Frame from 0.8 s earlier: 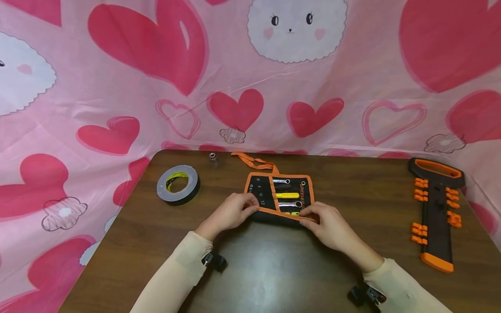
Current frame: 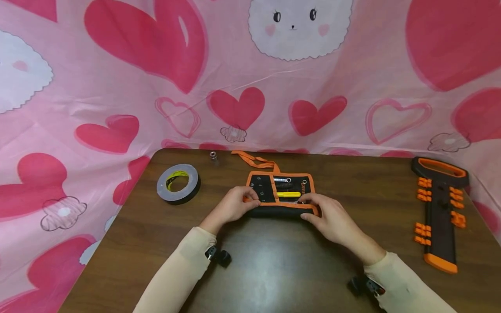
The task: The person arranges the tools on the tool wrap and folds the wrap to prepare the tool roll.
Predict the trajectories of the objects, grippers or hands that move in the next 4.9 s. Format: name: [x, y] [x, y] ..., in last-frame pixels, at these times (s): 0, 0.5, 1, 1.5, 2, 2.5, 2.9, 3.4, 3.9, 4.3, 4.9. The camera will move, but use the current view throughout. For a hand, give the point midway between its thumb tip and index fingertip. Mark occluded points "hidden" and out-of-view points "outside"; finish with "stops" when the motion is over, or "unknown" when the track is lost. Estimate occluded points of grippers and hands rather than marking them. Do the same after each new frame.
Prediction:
black and orange tool wrap: [280, 197] [281, 195] [280, 194] [280, 194] [281, 193] [281, 195] [281, 194] [281, 192] [280, 189] [279, 187] [279, 184]
left hand: [259, 204] [259, 203] [263, 204] [264, 204] [265, 196] [266, 197] [266, 194] [266, 190] [264, 191] [262, 184] [263, 176]
right hand: [301, 211] [300, 214] [301, 209] [302, 206] [303, 200] [302, 202] [301, 203] [299, 200] [298, 193] [298, 188] [300, 182]

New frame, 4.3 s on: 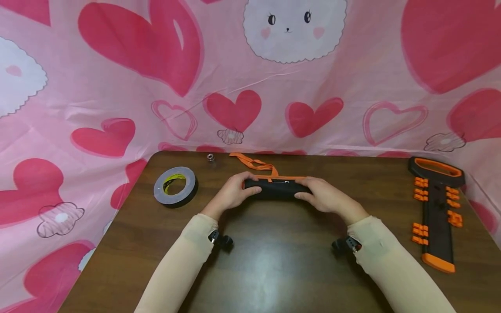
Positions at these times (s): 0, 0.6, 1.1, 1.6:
left hand: [260, 186] [261, 178] stops
right hand: [295, 189] [297, 183] [297, 176] [297, 178]

